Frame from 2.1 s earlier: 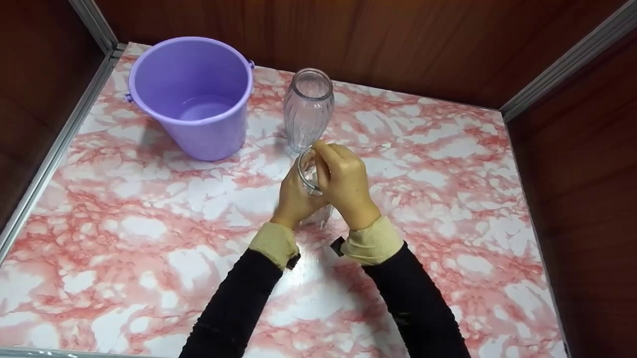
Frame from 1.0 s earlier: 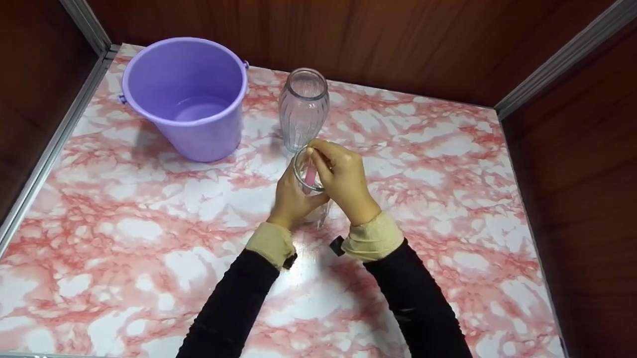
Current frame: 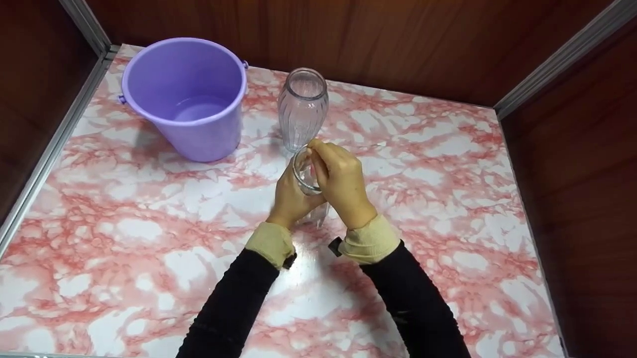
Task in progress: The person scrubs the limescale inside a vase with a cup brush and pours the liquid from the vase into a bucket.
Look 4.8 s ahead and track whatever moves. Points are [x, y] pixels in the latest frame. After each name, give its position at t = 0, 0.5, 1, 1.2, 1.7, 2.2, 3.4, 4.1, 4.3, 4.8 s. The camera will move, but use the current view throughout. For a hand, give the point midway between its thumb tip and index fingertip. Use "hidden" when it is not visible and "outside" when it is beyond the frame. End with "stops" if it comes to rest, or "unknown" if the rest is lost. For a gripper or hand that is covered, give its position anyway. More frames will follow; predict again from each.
right hand: [316, 144] [314, 146] [311, 151] [312, 155] [314, 149] [314, 152] [316, 148] [311, 153] stops

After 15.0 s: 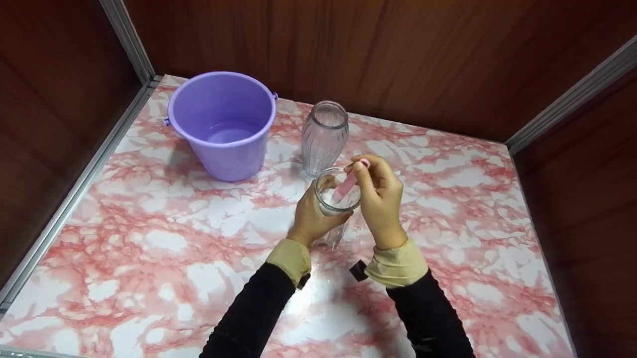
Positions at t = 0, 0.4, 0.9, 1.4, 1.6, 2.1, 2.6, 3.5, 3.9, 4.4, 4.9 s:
pink-handled sponge cup brush: [342, 190] [346, 187] [353, 182] [358, 179] [358, 178] [358, 180] [366, 180] [404, 170] [415, 173] [414, 185] [410, 207]
right hand: [359, 160] [367, 156] [380, 152] [394, 151] [392, 155] [392, 163] [409, 160] [469, 150] [481, 158] [465, 190] [459, 216]

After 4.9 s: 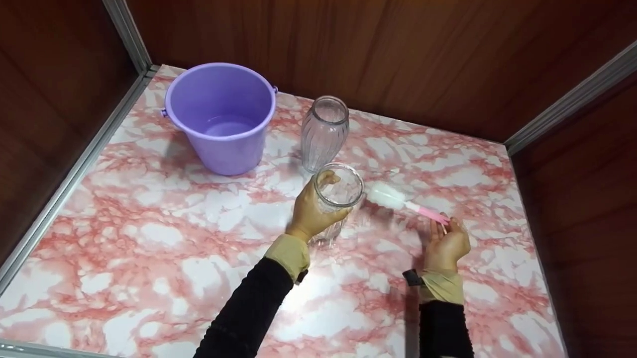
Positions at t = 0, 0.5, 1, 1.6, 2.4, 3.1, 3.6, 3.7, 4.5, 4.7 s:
pink-handled sponge cup brush: [408, 205] [402, 214] stops
right hand: [457, 215] [448, 222] [446, 223] [438, 227] [425, 220] [360, 206] [335, 208] stops

